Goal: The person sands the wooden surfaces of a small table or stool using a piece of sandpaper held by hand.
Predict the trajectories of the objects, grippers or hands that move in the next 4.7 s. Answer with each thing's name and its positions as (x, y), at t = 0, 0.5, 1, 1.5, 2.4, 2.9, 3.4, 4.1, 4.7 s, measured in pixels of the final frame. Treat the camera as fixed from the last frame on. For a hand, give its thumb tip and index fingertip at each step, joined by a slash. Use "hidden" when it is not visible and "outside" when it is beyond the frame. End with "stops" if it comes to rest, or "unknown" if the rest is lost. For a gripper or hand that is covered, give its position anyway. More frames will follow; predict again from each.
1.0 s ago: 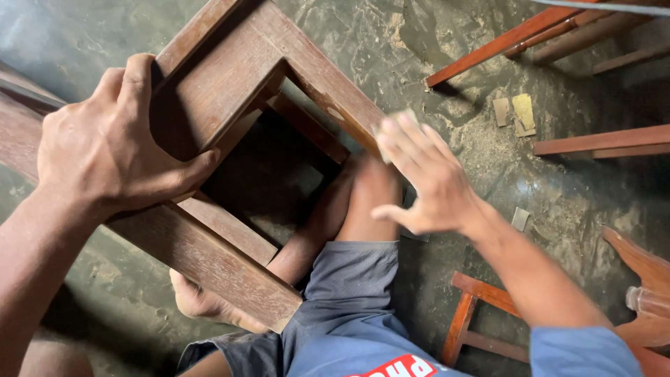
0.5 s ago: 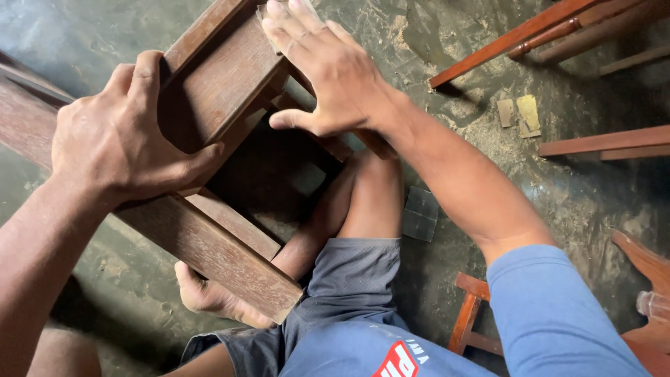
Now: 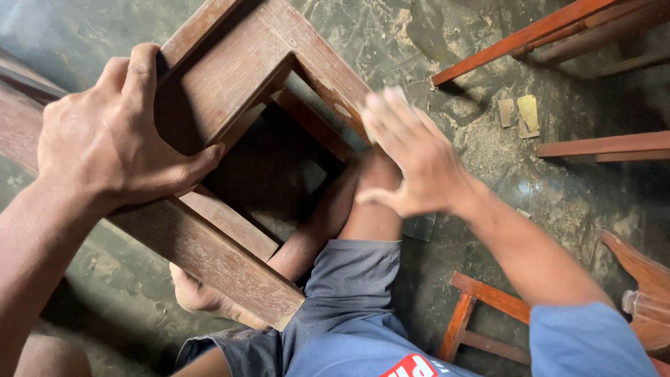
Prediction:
small piece of sandpaper: (384, 110) (361, 82) (311, 29) (398, 127) (365, 99) (381, 112) (297, 20) (294, 19) (350, 76)
right hand: (354, 202)/(363, 113) (332, 172)/(339, 84) (293, 136)/(291, 36) (378, 215)/(381, 131) (347, 191)/(345, 100) (356, 202)/(358, 112) (280, 118)/(281, 17) (276, 124)/(279, 20) (323, 172)/(326, 76)

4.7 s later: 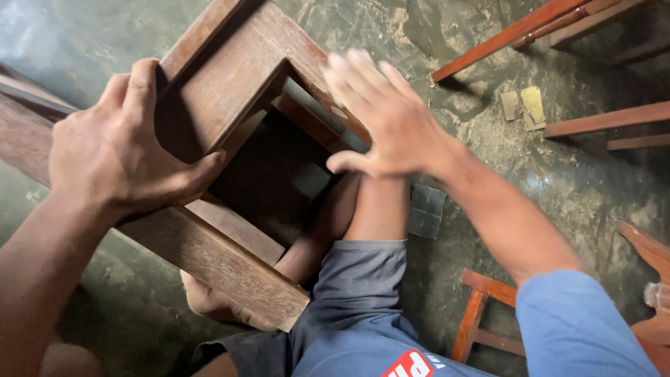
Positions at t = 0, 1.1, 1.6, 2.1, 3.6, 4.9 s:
small piece of sandpaper: (350, 71) (323, 48) (327, 51) (396, 133) (358, 98) (283, 26)
left hand: (226, 157)/(155, 71) (232, 140)/(147, 68) (224, 157)/(146, 76) (221, 162)/(146, 77) (218, 157)/(143, 82) (211, 160)/(139, 81)
right hand: (328, 167)/(327, 73) (297, 143)/(308, 44) (294, 151)/(307, 52) (363, 219)/(379, 132) (327, 190)/(334, 103) (260, 127)/(258, 31)

